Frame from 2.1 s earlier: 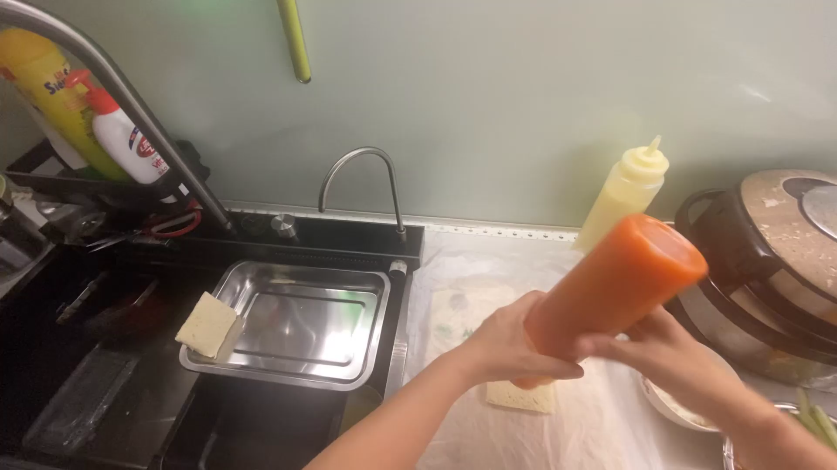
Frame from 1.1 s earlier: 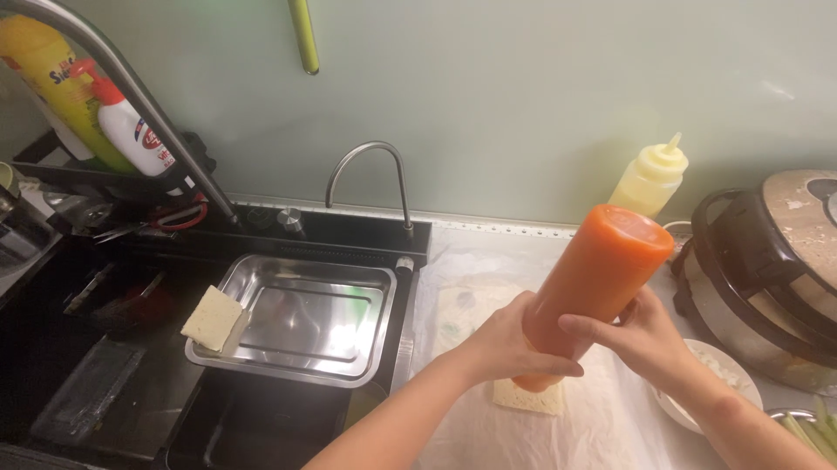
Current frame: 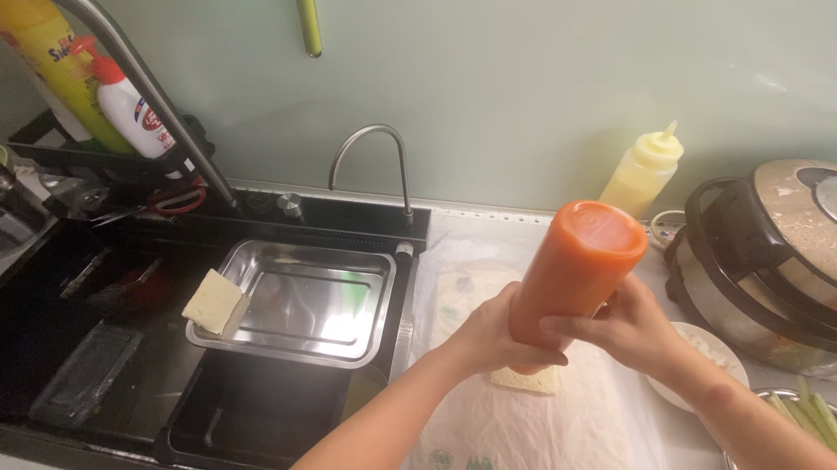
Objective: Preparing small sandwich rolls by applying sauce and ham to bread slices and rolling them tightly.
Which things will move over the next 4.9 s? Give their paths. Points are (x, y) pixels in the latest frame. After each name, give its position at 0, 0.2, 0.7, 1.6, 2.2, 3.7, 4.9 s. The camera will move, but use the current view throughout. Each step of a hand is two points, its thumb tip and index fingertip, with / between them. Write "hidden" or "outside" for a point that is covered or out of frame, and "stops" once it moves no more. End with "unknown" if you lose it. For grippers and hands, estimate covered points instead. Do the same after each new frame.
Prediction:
orange sauce squeeze bottle: (575, 277) (577, 278) (594, 269) (632, 263) (672, 218) (627, 239) (495, 177)
pale yellow mayonnaise squeeze bottle: (640, 178) (640, 178) (640, 178) (640, 178) (640, 178) (640, 178) (610, 178)
left hand: (558, 363)/(546, 297) (560, 362)/(547, 297) (567, 344)/(554, 292) (604, 345)/(586, 293) (504, 251)/(522, 228) (567, 276)/(561, 233) (514, 197)/(483, 168)
right hand: (552, 326)/(554, 280) (556, 318)/(559, 274) (568, 309)/(571, 267) (607, 306)/(609, 269) (673, 211)/(659, 207) (619, 254)/(617, 235) (632, 179)/(611, 177)

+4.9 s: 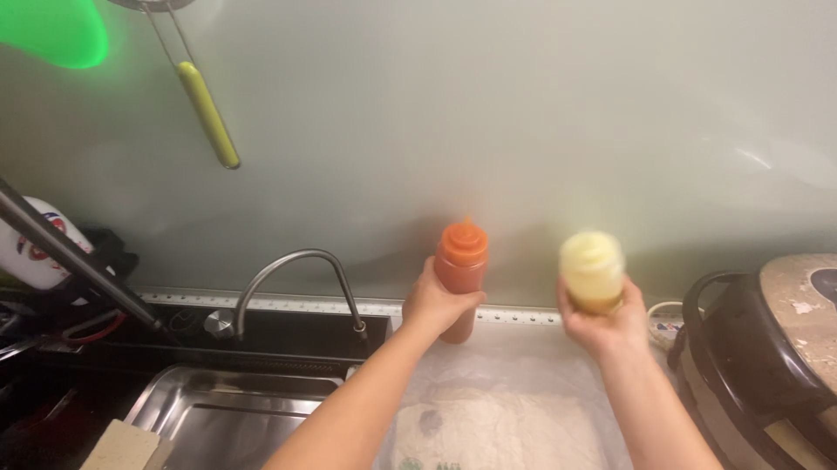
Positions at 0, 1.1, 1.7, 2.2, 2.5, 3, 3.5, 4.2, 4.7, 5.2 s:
orange sauce squeeze bottle: (459, 278) (448, 306) stops
pale yellow mayonnaise squeeze bottle: (591, 272) (583, 463) (667, 344) (578, 428) (565, 436) (562, 430) (538, 431) (550, 422) (566, 413) (558, 414)
left hand: (482, 299)/(448, 262) outside/(438, 452) outside/(518, 411) outside/(533, 440) outside/(553, 448) outside/(543, 449) outside/(542, 444) outside/(542, 444) outside/(530, 423) outside/(521, 411)
right hand: (617, 275)/(593, 268) outside/(551, 451) (562, 444)/(584, 363) (543, 468)/(563, 407) outside/(544, 408) outside/(532, 426) outside/(514, 424) outside/(527, 428) (549, 433)/(548, 394) outside/(542, 373)

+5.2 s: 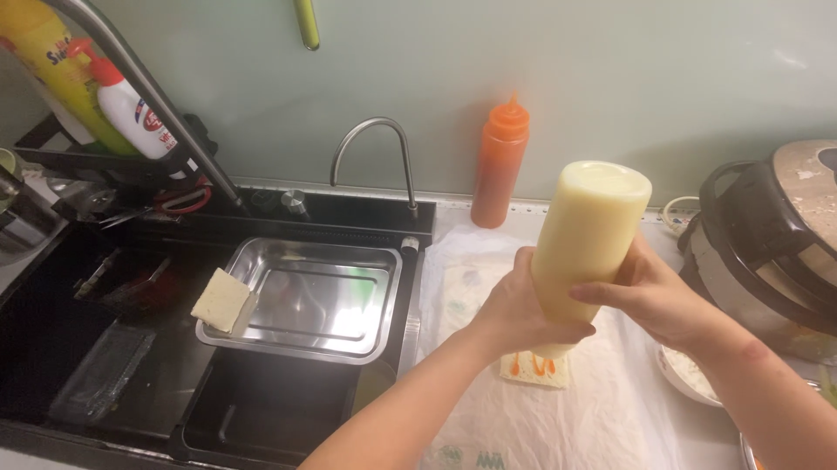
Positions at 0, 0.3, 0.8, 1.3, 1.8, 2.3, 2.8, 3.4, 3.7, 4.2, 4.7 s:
pale yellow mayonnaise squeeze bottle: (583, 252) (578, 256) (580, 261) (571, 250) (563, 263) (569, 256) (607, 276) (584, 255) (585, 250) (652, 224) (645, 219)
left hand: (588, 335)/(553, 252) (583, 343)/(544, 258) (570, 337)/(564, 276) (568, 349)/(561, 264) (560, 342)/(554, 267) (560, 328)/(552, 259) (595, 352)/(586, 282) (562, 325)/(560, 264) (560, 321)/(557, 261) (603, 288)/(585, 232) (583, 287)/(577, 255)
right hand: (576, 291)/(574, 214) (565, 287)/(557, 233) (566, 277)/(561, 246) (553, 289)/(545, 244) (548, 290)/(546, 246) (556, 281)/(554, 240) (596, 292)/(591, 255) (571, 264)/(564, 238) (567, 268)/(561, 242) (651, 222)/(647, 200) (731, 192)/(671, 189)

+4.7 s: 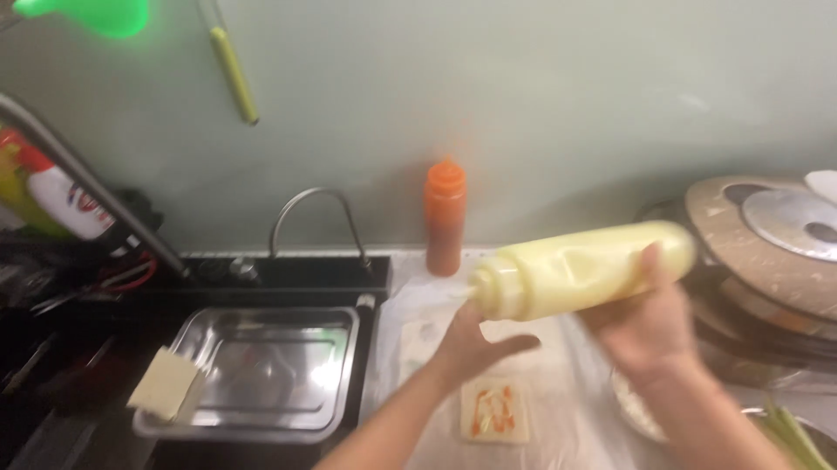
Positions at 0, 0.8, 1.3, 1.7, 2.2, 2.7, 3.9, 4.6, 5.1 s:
pale yellow mayonnaise squeeze bottle: (582, 272) (520, 218) (529, 219) stops
bunch of pink ham strips: hidden hidden outside outside outside outside outside (477, 345) (494, 325)
left hand: (533, 341)/(526, 306) (547, 229)/(504, 201) (714, 356)/(694, 296) outside outside outside outside (462, 341)/(478, 338) (476, 319)/(488, 321)
right hand: (654, 246)/(604, 240) (655, 325)/(620, 330) (785, 380)/(743, 356) outside outside outside outside (483, 353)/(473, 348) (489, 326)/(492, 326)

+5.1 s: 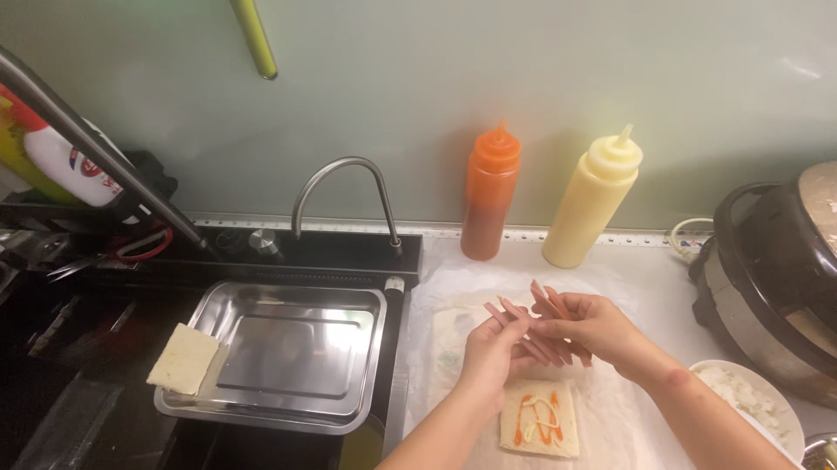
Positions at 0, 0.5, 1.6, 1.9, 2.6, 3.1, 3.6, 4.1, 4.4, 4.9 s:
bunch of pink ham strips: (547, 326) (554, 322) (563, 327) (560, 330) (562, 336) (551, 323) (563, 334) stops
small bundle of pink ham strips: hidden hidden (519, 322) (511, 322) (477, 281) (522, 370) (542, 397) (544, 399) (542, 393) (534, 389)
left hand: (522, 316)/(534, 318) (525, 313)/(529, 317) (543, 302)/(544, 303) (541, 307)/(535, 301) (505, 288)/(500, 293) (482, 322)/(518, 318) (516, 359)/(538, 341) (497, 362)/(507, 331) (487, 363)/(507, 332) (486, 356)/(501, 339)
right hand: (537, 324)/(538, 322) (548, 321)/(548, 317) (549, 330)/(545, 326) (551, 334)/(546, 325) (569, 323)/(562, 305) (557, 354)/(544, 340) (558, 395)/(548, 375) (567, 406)/(559, 392) (566, 394)/(555, 380) (551, 419)/(543, 376)

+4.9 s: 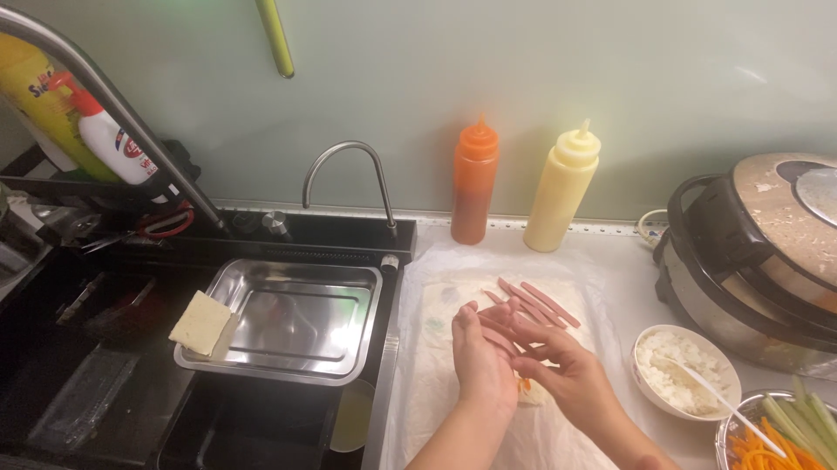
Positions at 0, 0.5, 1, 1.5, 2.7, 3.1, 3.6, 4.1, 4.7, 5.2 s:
small bundle of pink ham strips: (504, 339) (508, 343) (502, 354) (503, 358) (510, 362) stops
left hand: (462, 311)/(477, 299) (483, 328)/(487, 332) (483, 360)/(487, 344) (481, 361)/(483, 349) (493, 362)/(492, 359) (491, 361)/(488, 359) (487, 363)/(486, 360) (491, 366)/(485, 364) (484, 363)/(485, 358) (491, 365)/(490, 363)
right hand: (517, 364)/(512, 330) (542, 349)/(533, 342) (531, 368)/(523, 353) (535, 366)/(526, 347) (536, 369)/(531, 356) (538, 371)/(530, 354) (539, 376)/(524, 358) (536, 372)/(530, 362) (537, 374)/(531, 360) (531, 395)/(529, 352)

